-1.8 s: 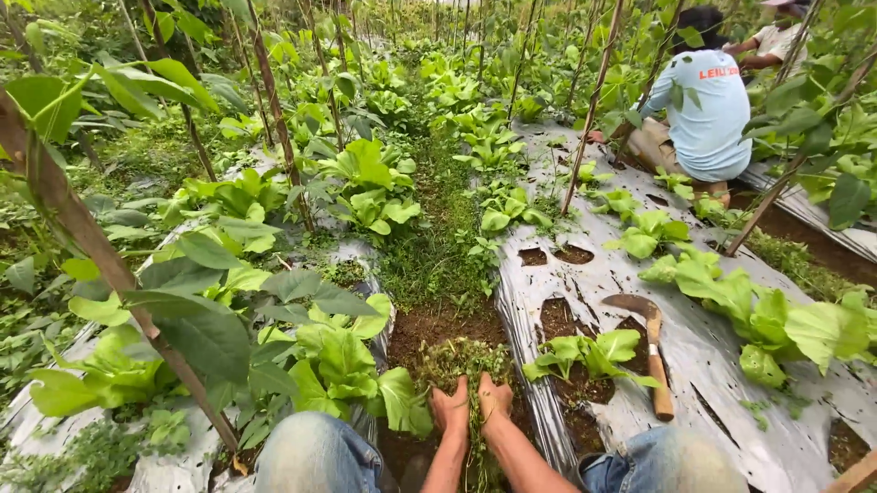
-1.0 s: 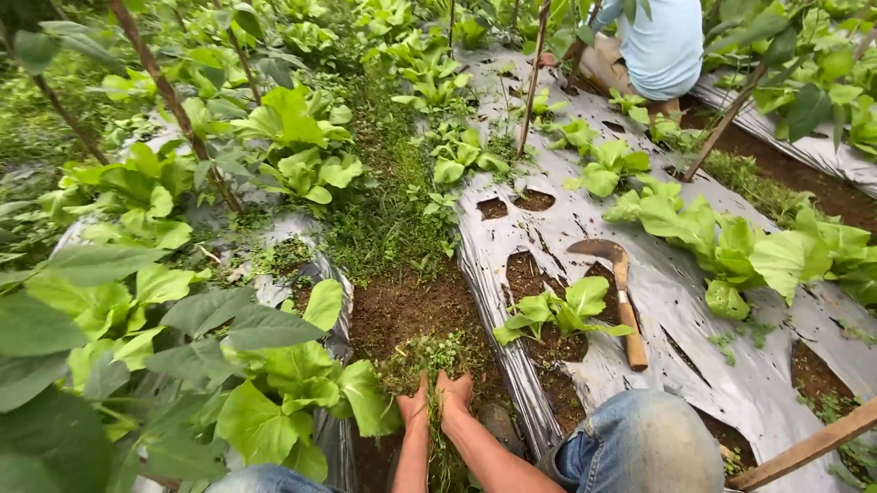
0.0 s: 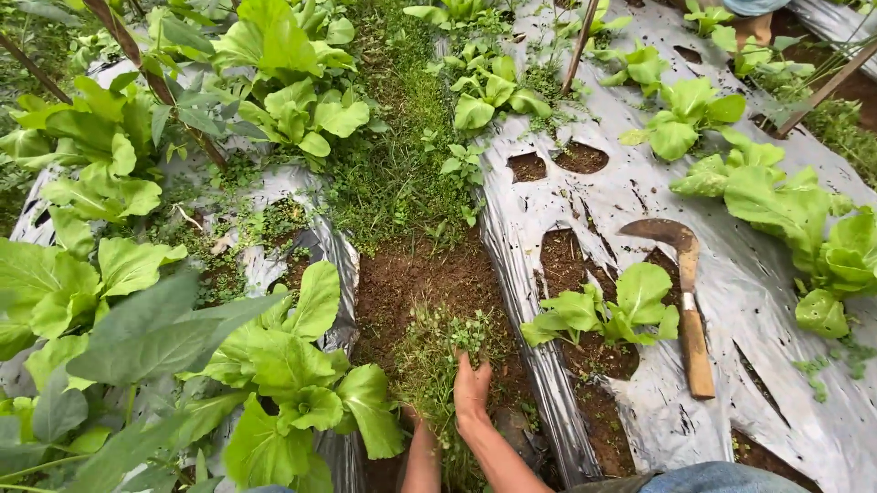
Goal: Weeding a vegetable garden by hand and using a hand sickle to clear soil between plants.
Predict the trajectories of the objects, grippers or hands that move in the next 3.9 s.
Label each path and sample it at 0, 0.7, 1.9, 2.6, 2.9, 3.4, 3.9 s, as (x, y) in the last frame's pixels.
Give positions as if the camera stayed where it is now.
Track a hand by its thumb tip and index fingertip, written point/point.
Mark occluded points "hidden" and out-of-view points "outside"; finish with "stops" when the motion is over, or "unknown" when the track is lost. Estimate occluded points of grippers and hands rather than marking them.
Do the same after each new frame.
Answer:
pile of pulled weeds: (441, 359) (448, 350) (448, 355) (451, 375) (457, 368) (454, 371) (444, 355)
left hand: (408, 461)/(420, 425) (445, 355)/(411, 370) (430, 369)/(410, 388) (431, 358)/(420, 337) (454, 392)/(439, 375) (499, 445)/(472, 413) (477, 394)/(453, 354)
right hand: (459, 353)/(481, 360) (438, 383)/(455, 343) (461, 403)/(470, 367) (468, 305)/(464, 283) (572, 284)/(568, 264) (580, 294)/(577, 278) (616, 263)/(614, 253)

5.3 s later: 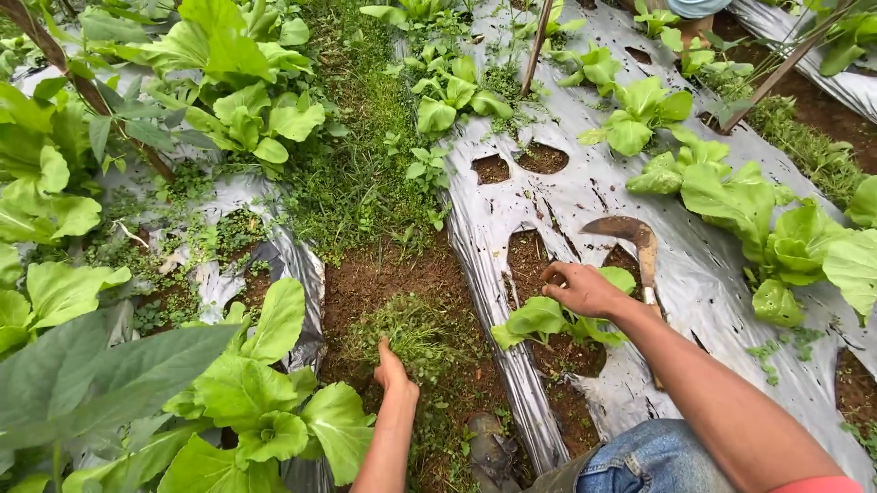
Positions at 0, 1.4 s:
pile of pulled weeds: (407, 338) (420, 355)
left hand: (387, 336)/(382, 370) (422, 378)/(386, 370)
right hand: (544, 290)/(541, 284) (478, 311)/(484, 294)

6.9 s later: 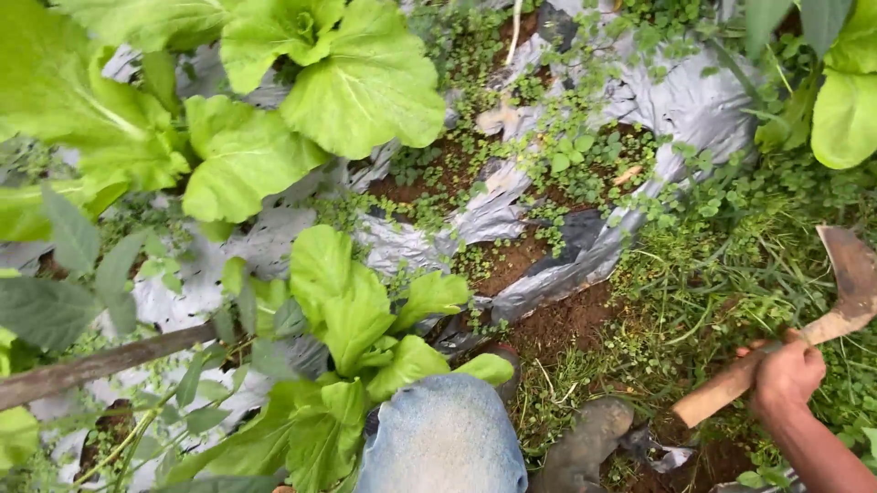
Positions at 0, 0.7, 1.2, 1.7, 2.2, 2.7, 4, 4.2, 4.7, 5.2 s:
wooden-handled sickle: (811, 333) (729, 364) stops
right hand: (791, 344)/(787, 326) (597, 316)/(592, 313) (476, 293)/(470, 255) (471, 289)/(468, 278) (451, 295)/(446, 286) (457, 290)/(465, 265) (364, 272)/(359, 273) (334, 291)/(335, 262) (346, 250)/(345, 252) (343, 236)/(337, 225)

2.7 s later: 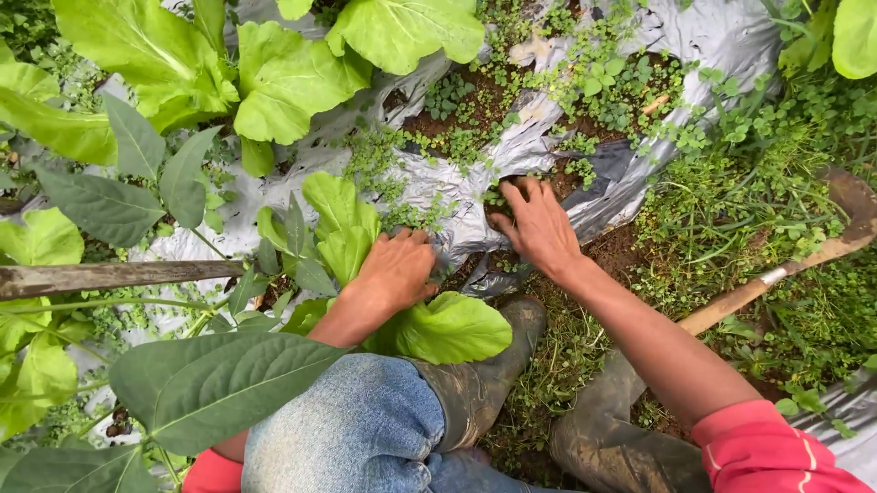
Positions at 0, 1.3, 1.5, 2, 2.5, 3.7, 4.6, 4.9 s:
left hand: (434, 292)/(423, 274) (413, 297)/(392, 272) (418, 294)/(395, 271) (409, 254)/(381, 225) (419, 245)/(370, 200) (409, 248)/(380, 231) (410, 250)/(366, 203) (413, 250)/(371, 210)
right hand: (495, 216)/(503, 192) (408, 192)/(402, 194) (379, 212)/(379, 183) (392, 168)/(390, 172) (386, 160)/(380, 149) (306, 153)/(338, 153) (396, 175)/(383, 156) (428, 118)/(457, 83)

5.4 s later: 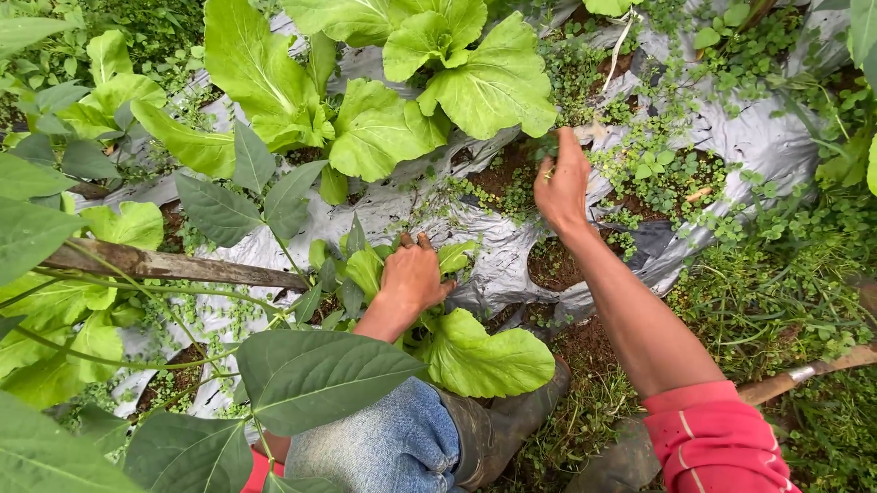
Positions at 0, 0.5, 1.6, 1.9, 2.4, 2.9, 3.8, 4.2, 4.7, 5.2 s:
handful of small green weeds: (545, 170) (516, 153) (521, 188) (513, 195) (481, 187) (485, 158) (463, 189) (513, 148) (529, 146) (507, 200)
right hand: (552, 161)/(543, 141) (519, 173)/(523, 161) (511, 212)/(524, 195) (517, 207)/(508, 192) (478, 205)/(475, 188) (476, 166)/(473, 148) (463, 199)/(455, 181) (511, 154)/(516, 149) (511, 155)/(526, 137) (508, 218)/(499, 204)

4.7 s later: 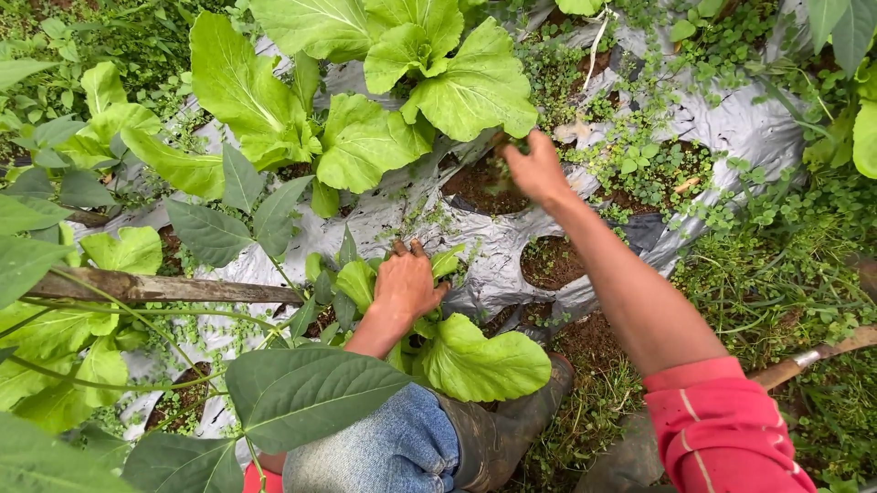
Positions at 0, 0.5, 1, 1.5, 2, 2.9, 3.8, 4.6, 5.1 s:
handful of small green weeds: (515, 147) (496, 201) (500, 171) (557, 146) (532, 147) (549, 127) (638, 83) (622, 99) (607, 91)
right hand: (497, 157)/(512, 138) (499, 219)/(489, 206) (508, 178)/(499, 167) (552, 151)/(555, 142) (539, 153)/(532, 147) (564, 143)/(550, 121) (625, 103)/(660, 76) (606, 84)/(637, 76) (596, 101)/(596, 92)

